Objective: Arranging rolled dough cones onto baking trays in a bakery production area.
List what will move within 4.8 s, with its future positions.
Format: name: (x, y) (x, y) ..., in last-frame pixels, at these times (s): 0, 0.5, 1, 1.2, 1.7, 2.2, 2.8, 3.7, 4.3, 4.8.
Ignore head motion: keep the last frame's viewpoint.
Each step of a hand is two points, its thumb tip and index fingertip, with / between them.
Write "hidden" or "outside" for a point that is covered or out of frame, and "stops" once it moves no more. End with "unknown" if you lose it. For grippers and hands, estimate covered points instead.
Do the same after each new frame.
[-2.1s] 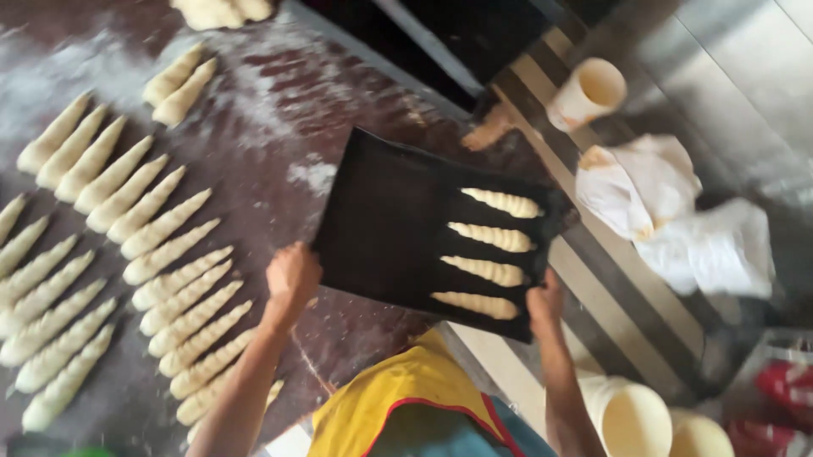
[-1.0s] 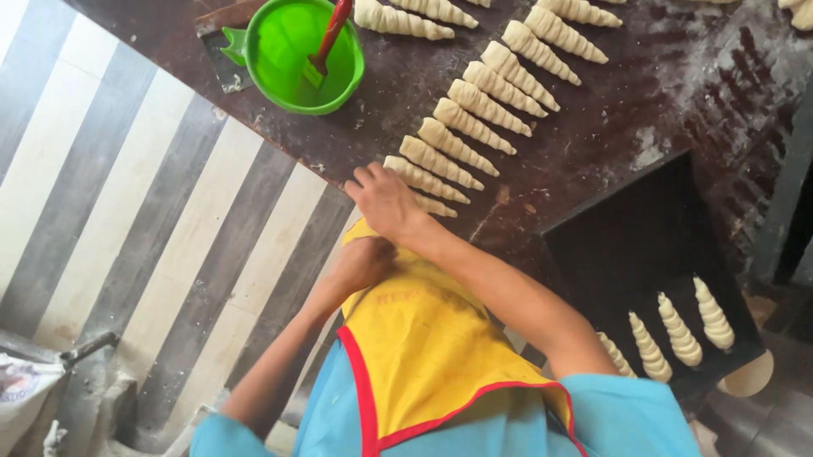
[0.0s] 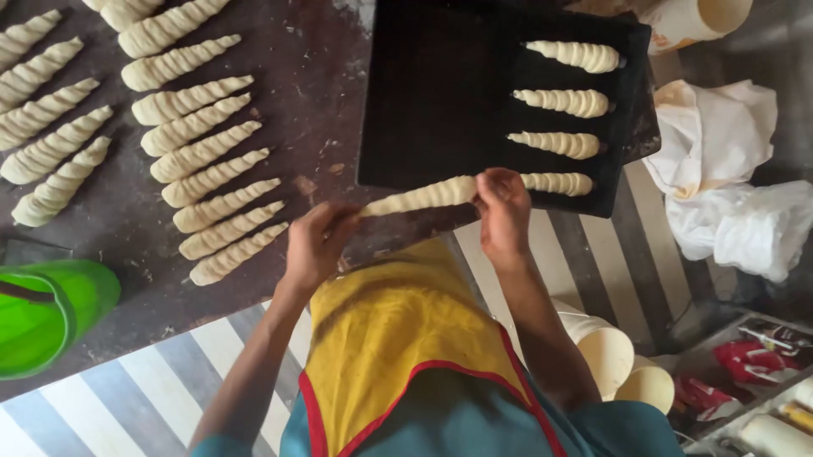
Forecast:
rolled dough cone: (422, 197) (424, 176) (427, 170) (411, 202) stops
rolled dough cone: (236, 255) (236, 255) (236, 255) (236, 255) (230, 267) (240, 252) (418, 154) (391, 167) stops
rolled dough cone: (229, 231) (229, 231) (229, 231) (229, 231) (229, 231) (229, 231) (229, 231) (229, 231) (219, 268) (226, 215)
left hand: (354, 220)/(356, 208) (362, 167)/(368, 162) (366, 171)/(362, 163) (380, 183)/(380, 169) (274, 298)/(270, 290) (250, 291)/(242, 274) (347, 153)/(355, 146) (374, 152)/(366, 131) (239, 333)/(240, 324) (213, 256)/(181, 232)
right hand: (483, 177)/(488, 173) (471, 178)/(473, 180) (467, 174)/(474, 175) (467, 176)/(473, 167) (160, 316)/(154, 318) (225, 245)/(225, 237) (472, 149)/(470, 151) (465, 134)/(472, 136) (142, 332)/(145, 326) (228, 184)/(233, 178)

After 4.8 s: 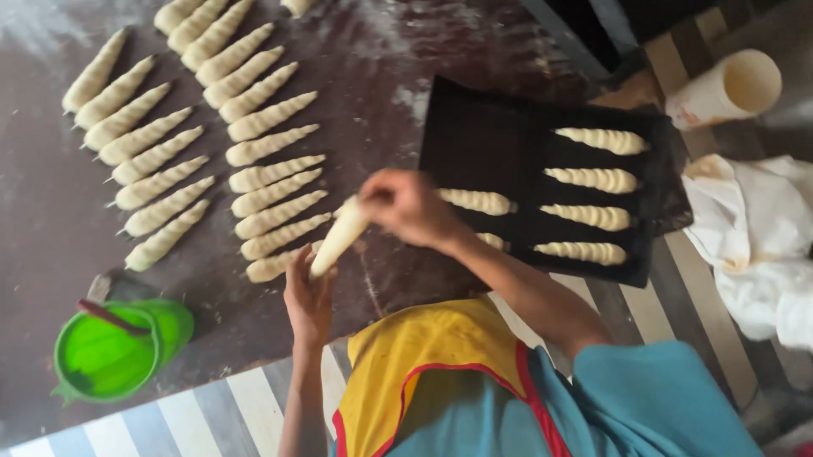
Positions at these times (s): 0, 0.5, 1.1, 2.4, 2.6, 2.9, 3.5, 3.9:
rolled dough cone: (339, 236) (485, 164) (478, 167) hidden hidden (459, 201) stops
rolled dough cone: (277, 265) (277, 265) (277, 265) (284, 239) (260, 298) (311, 224) (455, 186) (455, 169)
left hand: (330, 268)/(309, 247) (442, 161)/(440, 145) (433, 161)/(426, 155) unknown
right hand: (361, 207)/(363, 203) (537, 166)/(535, 172) (516, 165)/(515, 176) (223, 300)/(219, 297) (206, 309)/(213, 297) (323, 208)/(325, 211) (514, 190)/(508, 197) (509, 170)/(505, 175)

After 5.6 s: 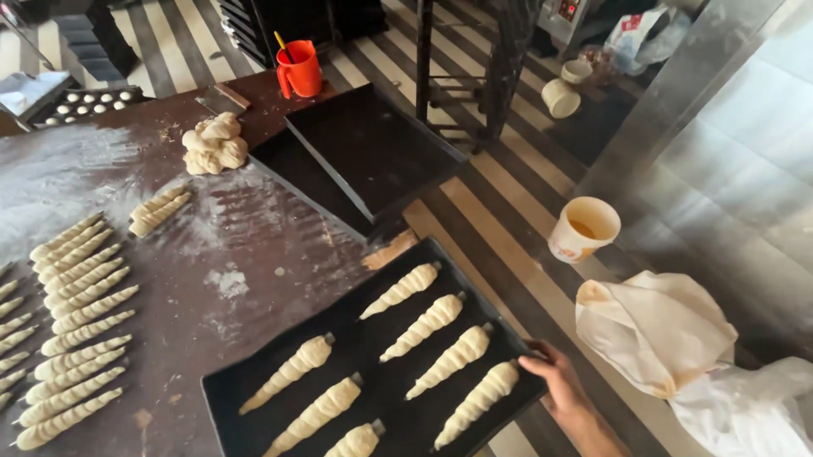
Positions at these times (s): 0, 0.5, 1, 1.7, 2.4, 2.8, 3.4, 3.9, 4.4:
black baking tray: (375, 368) (456, 303) (509, 110) outside outside outside hidden hidden hidden
black baking tray: (375, 150) (375, 150) (375, 150) (375, 150) (375, 150) (375, 150) (375, 150) (339, 132) (346, 207)
rolled dough cone: hidden (456, 353) (468, 172) outside outside hidden hidden hidden hidden
rolled dough cone: (353, 443) (403, 366) (459, 169) outside outside hidden hidden hidden hidden
rolled dough cone: (318, 414) (386, 330) (457, 150) outside outside hidden hidden hidden hidden
rolled dough cone: (290, 372) (368, 285) (452, 111) outside outside hidden hidden hidden hidden
right hand: (525, 359)/(519, 346) (600, 341)/(600, 318) unknown

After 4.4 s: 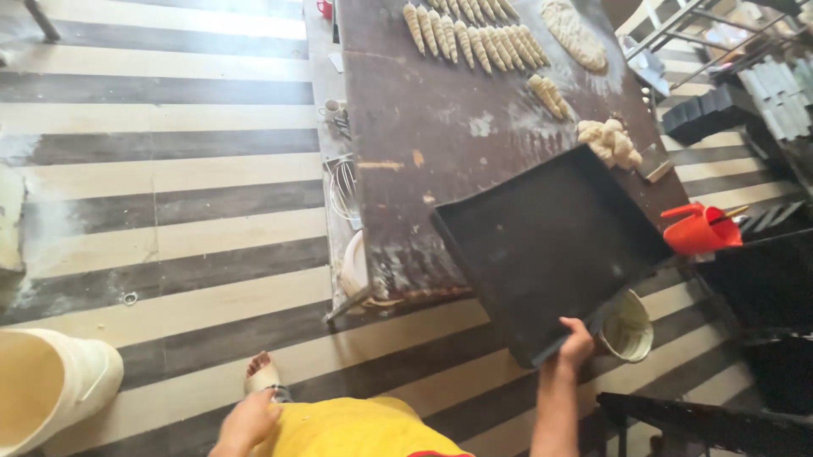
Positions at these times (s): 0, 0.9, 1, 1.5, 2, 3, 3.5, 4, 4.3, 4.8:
black baking tray: (553, 248) (484, 187) (480, 187) (467, 150) (467, 150) (431, 244) (421, 241) stops
rolled dough cone: (414, 28) (414, 28) (414, 28) (414, 28) (414, 28) (414, 28) (414, 28) (452, 63) (463, 146) (420, 270)
left hand: (280, 409)/(273, 395) (237, 250)/(237, 237) (253, 226)/(254, 217) (336, 113)/(344, 112) (324, 94)/(332, 100) (367, 182)/(369, 184) (361, 137)/(373, 146) (371, 134)/(382, 135) (412, 155)/(435, 144) (395, 250)/(399, 254)
right hand: (565, 320)/(560, 311) (460, 236)/(467, 241) (453, 236)/(464, 241) (452, 185)/(467, 183) (404, 110)/(417, 110) (424, 198)/(429, 199) (380, 100)/(380, 103) (425, 91)/(430, 91) (447, 213)/(446, 218) (408, 335)/(402, 340)

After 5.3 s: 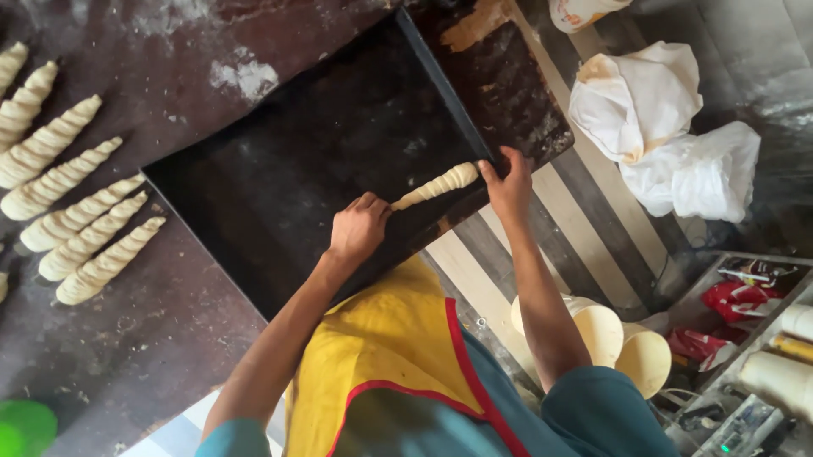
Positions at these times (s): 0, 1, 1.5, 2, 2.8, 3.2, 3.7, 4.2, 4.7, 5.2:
black baking tray: (324, 171) (408, 230) stops
rolled dough cone: (438, 185) hidden hidden hidden (502, 225) stops
rolled dough cone: (109, 261) (109, 261) (109, 261) (126, 327) (478, 176) (487, 180) (495, 173) (483, 198) stops
left hand: (388, 211)/(386, 209) (242, 399)/(257, 401) (292, 397)/(282, 393) (188, 377)/(133, 372) (419, 196)/(419, 196) (433, 205)/(432, 201) (435, 200)/(437, 193) (435, 227)/(432, 221) (315, 340)/(304, 323) (247, 390)/(235, 377)
right hand: (482, 162)/(501, 149) (230, 214)/(208, 194) (86, 328)/(66, 327) (116, 318)/(118, 303) (527, 157)/(526, 155) (528, 159)/(536, 160) (534, 148)/(550, 140) (518, 149)/(534, 129) (195, 275)/(175, 260) (133, 312)/(136, 309)

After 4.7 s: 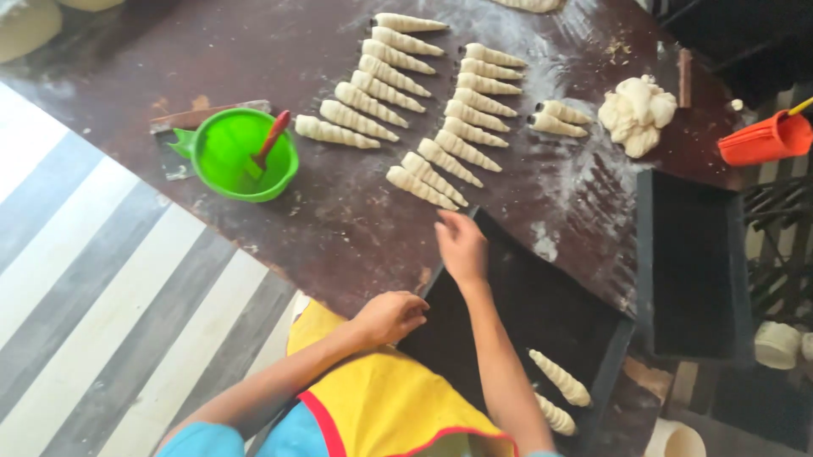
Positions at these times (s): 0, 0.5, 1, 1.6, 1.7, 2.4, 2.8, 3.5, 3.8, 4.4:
rolled dough cone: (419, 188) (419, 188) (432, 202) (457, 207) (463, 213) (615, 362) (623, 373) (611, 357) (600, 353) (600, 353)
left hand: (420, 322)/(423, 309) (338, 294)/(338, 282) (359, 288)/(363, 274) (335, 295)/(337, 281) (358, 285)/(361, 266) (515, 328)/(516, 322) (522, 333)/(524, 333) (515, 338)/(520, 338) (513, 341)/(515, 323) (309, 299)/(310, 288)
right hand: (442, 227)/(446, 214) (381, 201)/(380, 201) (370, 192)/(365, 177) (396, 190)/(397, 186) (430, 185)/(433, 185) (590, 368)/(582, 369) (593, 387)/(599, 390) (579, 372)/(586, 382) (584, 328)/(592, 327) (381, 188)/(377, 182)

